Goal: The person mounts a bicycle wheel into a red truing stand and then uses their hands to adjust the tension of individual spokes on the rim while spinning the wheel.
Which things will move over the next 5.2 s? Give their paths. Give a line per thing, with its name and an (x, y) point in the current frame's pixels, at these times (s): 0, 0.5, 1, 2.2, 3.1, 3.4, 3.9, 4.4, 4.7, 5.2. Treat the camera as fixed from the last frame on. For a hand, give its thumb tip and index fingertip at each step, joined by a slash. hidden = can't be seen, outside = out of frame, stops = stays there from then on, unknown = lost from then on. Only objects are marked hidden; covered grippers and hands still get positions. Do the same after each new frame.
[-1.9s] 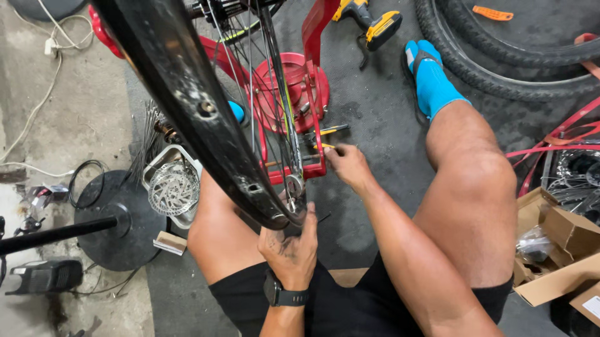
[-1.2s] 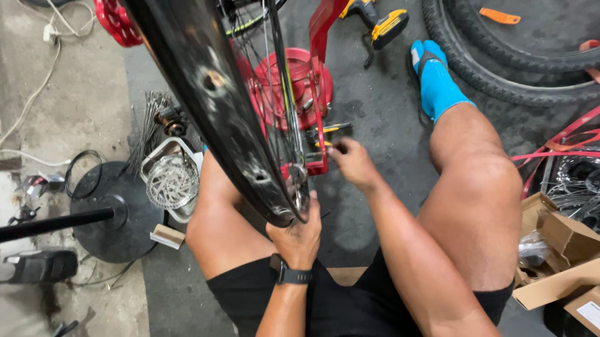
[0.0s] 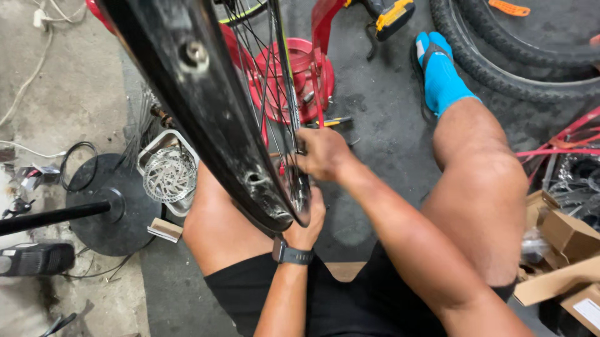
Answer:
black spoked bicycle wheel: (230, 108) (231, 102) (206, 109) (205, 114) (204, 110) (205, 110) (203, 114) (222, 112) (244, 113) (237, 114)
small silver spoke wrench: (299, 148) (301, 153) (299, 158) (301, 146) (304, 148) (315, 134) (307, 149) (297, 147) (302, 154) (304, 149)
left hand: (314, 184)/(306, 175) (316, 183)/(307, 174) (312, 182)/(284, 164) (311, 182)/(285, 163) (322, 188)/(292, 170) (315, 180)/(300, 164) (315, 171)/(297, 161) (316, 178)/(295, 165) (317, 182)/(311, 170) (317, 185)/(309, 169)
right hand: (292, 162)/(301, 149) (297, 165)/(297, 158) (297, 162)/(285, 152) (291, 157)/(296, 140) (301, 160)/(301, 141) (311, 144)/(311, 127) (305, 156)/(300, 144) (284, 154)/(305, 149) (297, 161)/(286, 152) (297, 161)/(299, 158)

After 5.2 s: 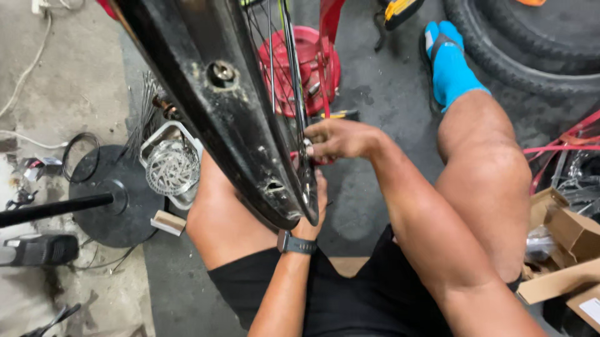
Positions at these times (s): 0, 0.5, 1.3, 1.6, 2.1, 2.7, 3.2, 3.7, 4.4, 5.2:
black spoked bicycle wheel: (242, 108) (222, 110) (224, 107) (221, 110) (213, 105) (215, 106) (224, 101) (238, 107) (230, 109) (239, 112)
small silver spoke wrench: (307, 144) (299, 146) (305, 149) (317, 133) (311, 143) (306, 149) (308, 144) (311, 149) (324, 132) (313, 144)
left hand: (320, 180)/(313, 164) (318, 180)/(306, 170) (321, 177)/(292, 156) (322, 175)/(296, 160) (318, 169)/(296, 154) (321, 174)/(295, 160) (322, 178)/(294, 157) (322, 176)/(300, 157) stops
right hand: (301, 155)/(303, 153) (297, 152)/(297, 144) (302, 161)/(306, 146) (310, 141)/(311, 129) (311, 154)/(303, 139) (298, 158)/(305, 151) (299, 159)/(304, 147) (303, 163)/(308, 146) (315, 140)/(314, 130) (311, 152)/(307, 140)

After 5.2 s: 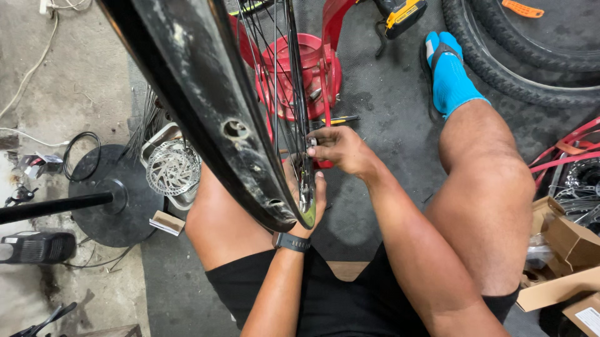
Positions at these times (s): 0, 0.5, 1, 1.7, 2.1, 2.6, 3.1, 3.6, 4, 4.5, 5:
black spoked bicycle wheel: (239, 110) (227, 110) (225, 112) (228, 111) (229, 113) (230, 114) (237, 111) (228, 110) (223, 107) (214, 110) (201, 108)
small silver spoke wrench: (312, 143) (303, 145) (305, 144) (320, 126) (310, 143) (305, 149) (301, 145) (308, 147) (319, 126) (312, 144) (302, 145)
left hand: (319, 172)/(301, 156) (317, 177)/(293, 157) (317, 175)/(296, 155) (322, 170)/(306, 154) (318, 163)/(300, 152) (310, 167)/(300, 160) (320, 172)/(299, 158) (306, 172)/(299, 159) (321, 177)/(302, 157) (318, 165)/(304, 154) (314, 168)/(288, 157)
right hand: (310, 151)/(306, 139) (291, 148)/(308, 146) (298, 152)/(312, 150) (315, 134)/(316, 118) (307, 153)/(304, 137) (308, 154)/(300, 142) (295, 153)/(297, 144) (302, 157)/(301, 143) (312, 138)/(311, 122) (310, 153)/(305, 141) (294, 156)/(306, 143)

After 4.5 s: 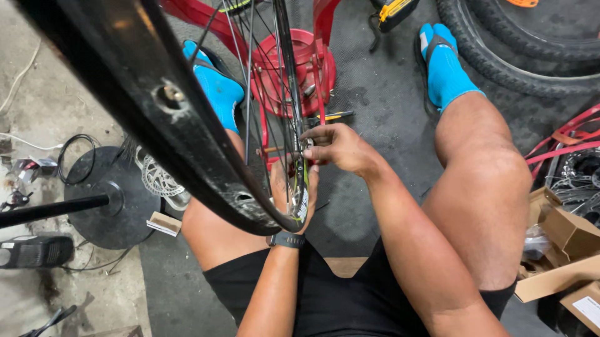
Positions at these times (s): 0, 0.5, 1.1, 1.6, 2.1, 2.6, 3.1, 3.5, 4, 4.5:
black spoked bicycle wheel: (206, 112) (194, 110) (184, 114) (189, 112) (177, 112) (176, 114) (174, 114) (173, 116) (173, 114) (186, 110)
small silver spoke wrench: (308, 144) (299, 145) (295, 145) (298, 145) (297, 147) (289, 151) (291, 153) (291, 149) (316, 119) (304, 143)
left hand: (315, 166)/(300, 155) (311, 169)/(284, 158) (309, 167)/(281, 159) (314, 169)/(280, 158) (308, 176)/(282, 160) (303, 178)/(277, 163) (307, 175)/(282, 157) (306, 172)/(278, 153) (313, 189)/(288, 171) (312, 168)/(288, 153)
right hand: (307, 153)/(301, 140) (291, 157)/(302, 143) (288, 155)/(295, 141) (293, 153)/(305, 143) (286, 160)/(287, 147) (282, 163)/(289, 151) (282, 149)/(287, 154) (286, 157)/(297, 157) (307, 126)/(313, 114) (302, 152)/(296, 136)

